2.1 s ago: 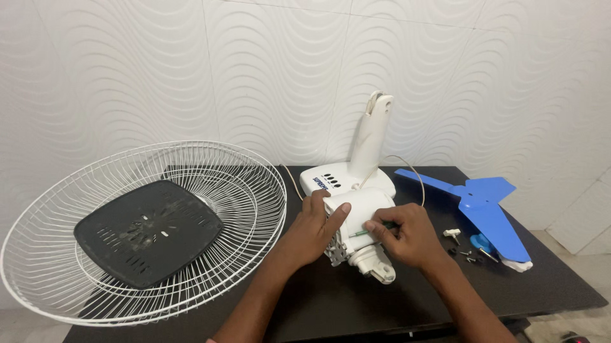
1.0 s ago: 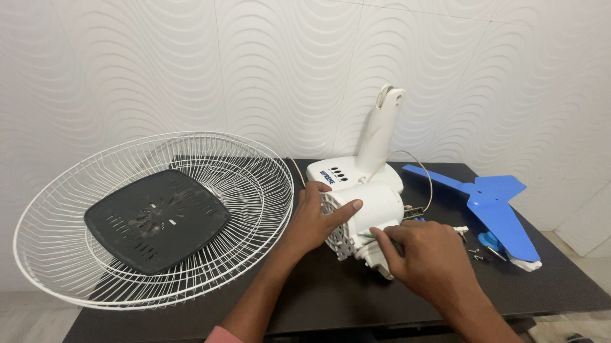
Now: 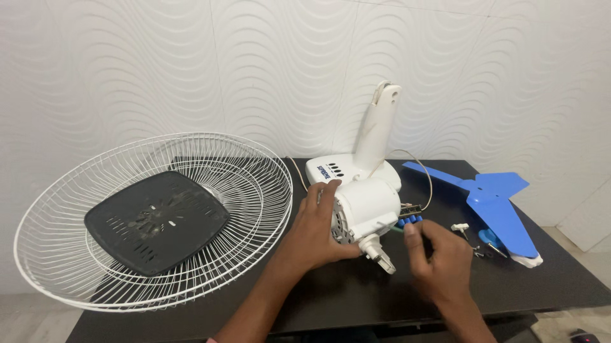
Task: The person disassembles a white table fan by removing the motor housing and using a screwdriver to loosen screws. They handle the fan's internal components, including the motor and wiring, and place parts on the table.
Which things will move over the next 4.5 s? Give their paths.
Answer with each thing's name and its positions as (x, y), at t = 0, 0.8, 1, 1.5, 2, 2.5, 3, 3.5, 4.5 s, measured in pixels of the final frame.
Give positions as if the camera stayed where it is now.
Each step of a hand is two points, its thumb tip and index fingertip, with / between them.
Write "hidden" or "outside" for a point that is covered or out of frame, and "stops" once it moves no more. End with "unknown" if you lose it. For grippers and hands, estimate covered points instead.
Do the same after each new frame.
green-handled screwdriver: (410, 234) (380, 183) (380, 182) (380, 186) (385, 191) (382, 192) (379, 204) (371, 208) (375, 194)
left hand: (359, 253)/(337, 181) (351, 250)/(337, 182) (355, 247)/(342, 180) (356, 251)/(342, 183) (353, 251)/(343, 183) (356, 214)/(329, 186) (340, 196)/(331, 189) (340, 199)/(332, 191) (331, 183)/(335, 200)
right hand: (406, 223)/(411, 237) (359, 186)/(369, 177) (361, 187)/(370, 174) (361, 189)/(368, 174) (363, 191)/(369, 177) (383, 183)/(370, 173) (373, 198)/(381, 202) (363, 189)/(367, 195) (362, 175)/(371, 194)

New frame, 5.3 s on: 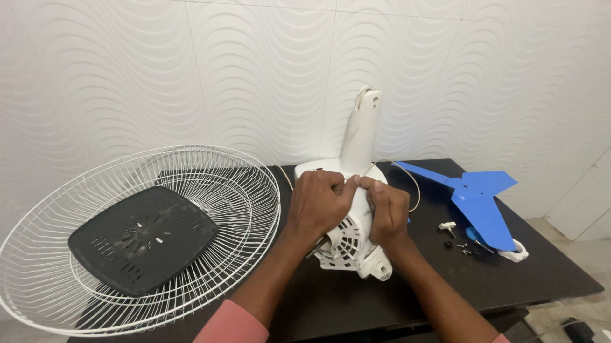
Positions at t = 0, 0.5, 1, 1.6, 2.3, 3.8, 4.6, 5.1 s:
white fan motor housing: (357, 219) (360, 222) (360, 216) (365, 216) (351, 211) (348, 212) (340, 209) (343, 214)
green-handled screwdriver: hidden hidden hidden hidden (389, 186) (405, 190) (404, 176) (386, 207)
left hand: (355, 178)/(335, 202) (385, 170)/(362, 191) (346, 199)/(354, 188) (367, 258)/(354, 180) (353, 249)/(332, 180) (368, 268)/(361, 184) (352, 243)/(344, 180) (351, 246)/(353, 188)
right hand: (378, 182)/(358, 181) (388, 180)/(365, 189) (396, 179)/(383, 200) (404, 174)/(377, 193) (394, 179)/(387, 188) (390, 191)/(395, 188) (395, 183)/(402, 199) (363, 222)/(377, 209)

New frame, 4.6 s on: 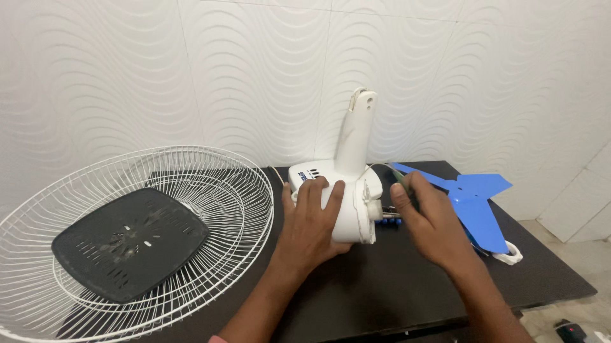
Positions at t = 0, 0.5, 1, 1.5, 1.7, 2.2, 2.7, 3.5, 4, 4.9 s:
white fan motor housing: (336, 212) (339, 217) (332, 210) (333, 209) (333, 213) (340, 218) (339, 222) (341, 222) (339, 222) (335, 225)
green-handled screwdriver: (401, 179) (383, 210) (396, 199) (392, 223) (394, 215) (395, 225) (389, 218) (389, 203) (351, 205) hidden
left hand: (348, 246)/(340, 183) (347, 249)/(350, 191) (343, 246)/(330, 182) (345, 245)/(330, 181) (343, 249)/(334, 184) (343, 250)/(344, 191) (334, 250)/(349, 196) (333, 249)/(349, 195) (332, 246)/(346, 194) (335, 245)/(347, 204)
right hand: (392, 185)/(399, 202) (359, 225)/(373, 212) (399, 199)/(391, 203) (379, 221)/(383, 213) (382, 216)/(386, 208) (389, 228)/(390, 222) (377, 228)/(375, 222) (395, 207)/(385, 198) (351, 200)/(355, 199) (327, 208)/(344, 206)

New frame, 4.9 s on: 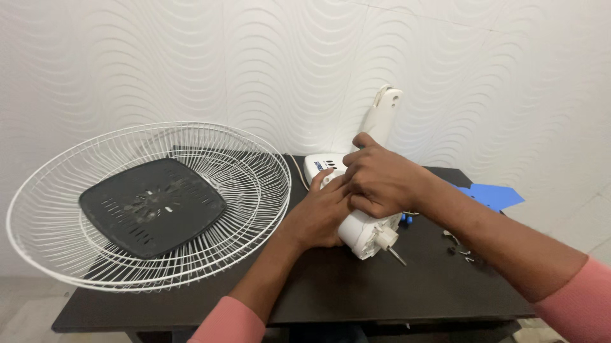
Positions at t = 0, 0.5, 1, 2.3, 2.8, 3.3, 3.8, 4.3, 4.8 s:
white fan motor housing: (355, 217) (359, 197) (361, 201) (388, 211) stops
green-handled screwdriver: hidden hidden (404, 225) (421, 212) (424, 206) (416, 214) (416, 214) (420, 206) (421, 213)
left hand: (353, 237)/(370, 198) (352, 227)/(359, 179) (367, 236)/(350, 175) (401, 234)/(368, 192) (407, 244)/(366, 192) (407, 243)/(369, 185) (400, 231)/(361, 187) (405, 240)/(359, 182) (402, 241)/(360, 184)
right hand: (354, 198)/(371, 199) (353, 258)/(355, 247) (398, 232)/(396, 231) (416, 214)/(407, 232) (421, 208)/(425, 229) (414, 216)/(410, 237) (414, 218)/(403, 237) (415, 205)/(428, 227) (420, 213)/(425, 236)

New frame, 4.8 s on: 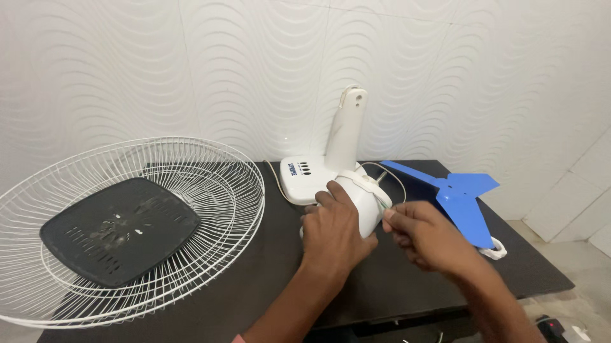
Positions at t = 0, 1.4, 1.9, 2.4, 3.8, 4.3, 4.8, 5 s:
white fan motor housing: (351, 209) (340, 208) (343, 208) (338, 206) (331, 207) (328, 210) stops
green-handled screwdriver: (386, 210) (379, 200) (378, 210) (375, 213) (367, 194) (360, 198) (356, 198) (354, 201)
left hand: (370, 238)/(326, 185) (364, 230)/(315, 191) (376, 219)/(316, 193) (365, 224)/(309, 194) (347, 221)/(298, 195) (347, 216)/(304, 201) (344, 212)/(311, 212) (343, 210)/(309, 213)
right hand: (385, 209)/(391, 233) (379, 203)/(393, 222) (374, 215)/(370, 234) (374, 217)/(373, 238) (364, 197)/(375, 217) (356, 203)/(361, 217) (355, 203)/(361, 216) (354, 207)/(358, 221)

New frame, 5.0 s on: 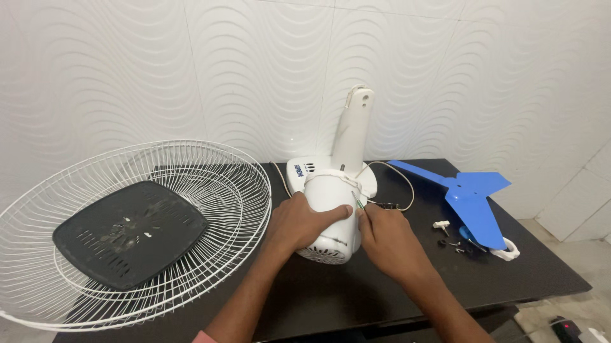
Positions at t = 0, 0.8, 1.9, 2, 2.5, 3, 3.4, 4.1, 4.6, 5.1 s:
white fan motor housing: (330, 214) (326, 211) (327, 206) (327, 206) (327, 208) (322, 208) (317, 216) (311, 216) (316, 205) (309, 205)
green-handled screwdriver: (360, 203) (356, 191) (353, 180) (354, 180) (353, 182) (376, 174) (360, 184) (355, 187) (354, 163) (342, 172)
left hand: (349, 213)/(315, 215) (346, 214)/(311, 214) (344, 210)/(309, 211) (344, 210)/(309, 211) (342, 207)/(314, 213) (333, 201)/(318, 208) (342, 207)/(294, 193) (322, 232)/(298, 174) (311, 220)/(332, 177) (331, 171)/(317, 186)
right hand: (360, 210)/(364, 223) (352, 194)/(359, 209) (351, 185)/(359, 201) (351, 187)/(361, 202) (356, 185)/(367, 194) (358, 184)/(371, 178) (348, 194)/(358, 189) (342, 209)/(356, 195) (346, 166)/(339, 177) (335, 166)/(329, 177)

